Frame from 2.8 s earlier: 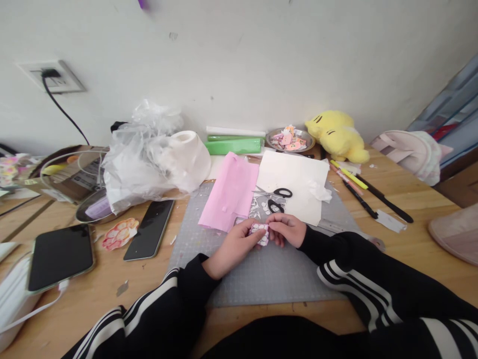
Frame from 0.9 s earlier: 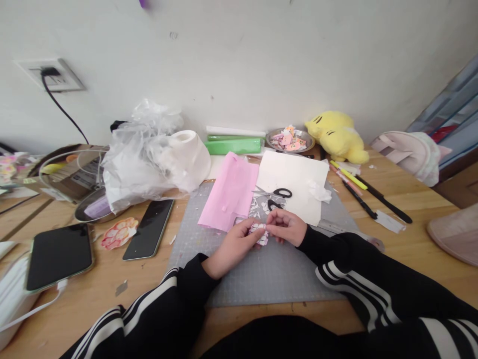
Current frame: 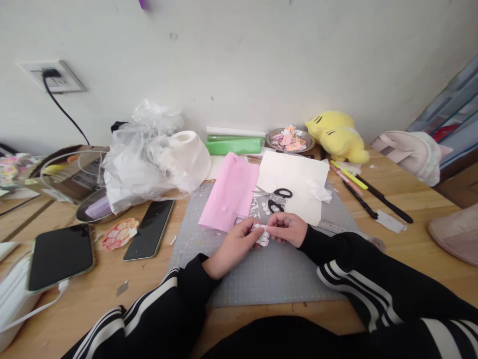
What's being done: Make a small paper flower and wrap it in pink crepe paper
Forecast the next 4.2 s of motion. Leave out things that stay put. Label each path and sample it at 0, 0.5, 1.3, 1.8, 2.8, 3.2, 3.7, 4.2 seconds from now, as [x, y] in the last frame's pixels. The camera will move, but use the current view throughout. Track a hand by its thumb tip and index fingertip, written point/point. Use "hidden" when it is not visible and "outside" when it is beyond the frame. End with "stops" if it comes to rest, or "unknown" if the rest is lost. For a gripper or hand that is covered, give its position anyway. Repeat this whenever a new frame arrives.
small pink and white paper cutout: [261, 235] [262, 237] [261, 236] [260, 237] [261, 224] [267, 231] stops
left hand: [266, 227]/[264, 235] [266, 230]/[265, 237] [266, 231]/[265, 239] [268, 232]/[265, 238] [261, 223]/[255, 230] [267, 229]/[258, 236] [260, 221]/[259, 231] [263, 224]/[261, 229]

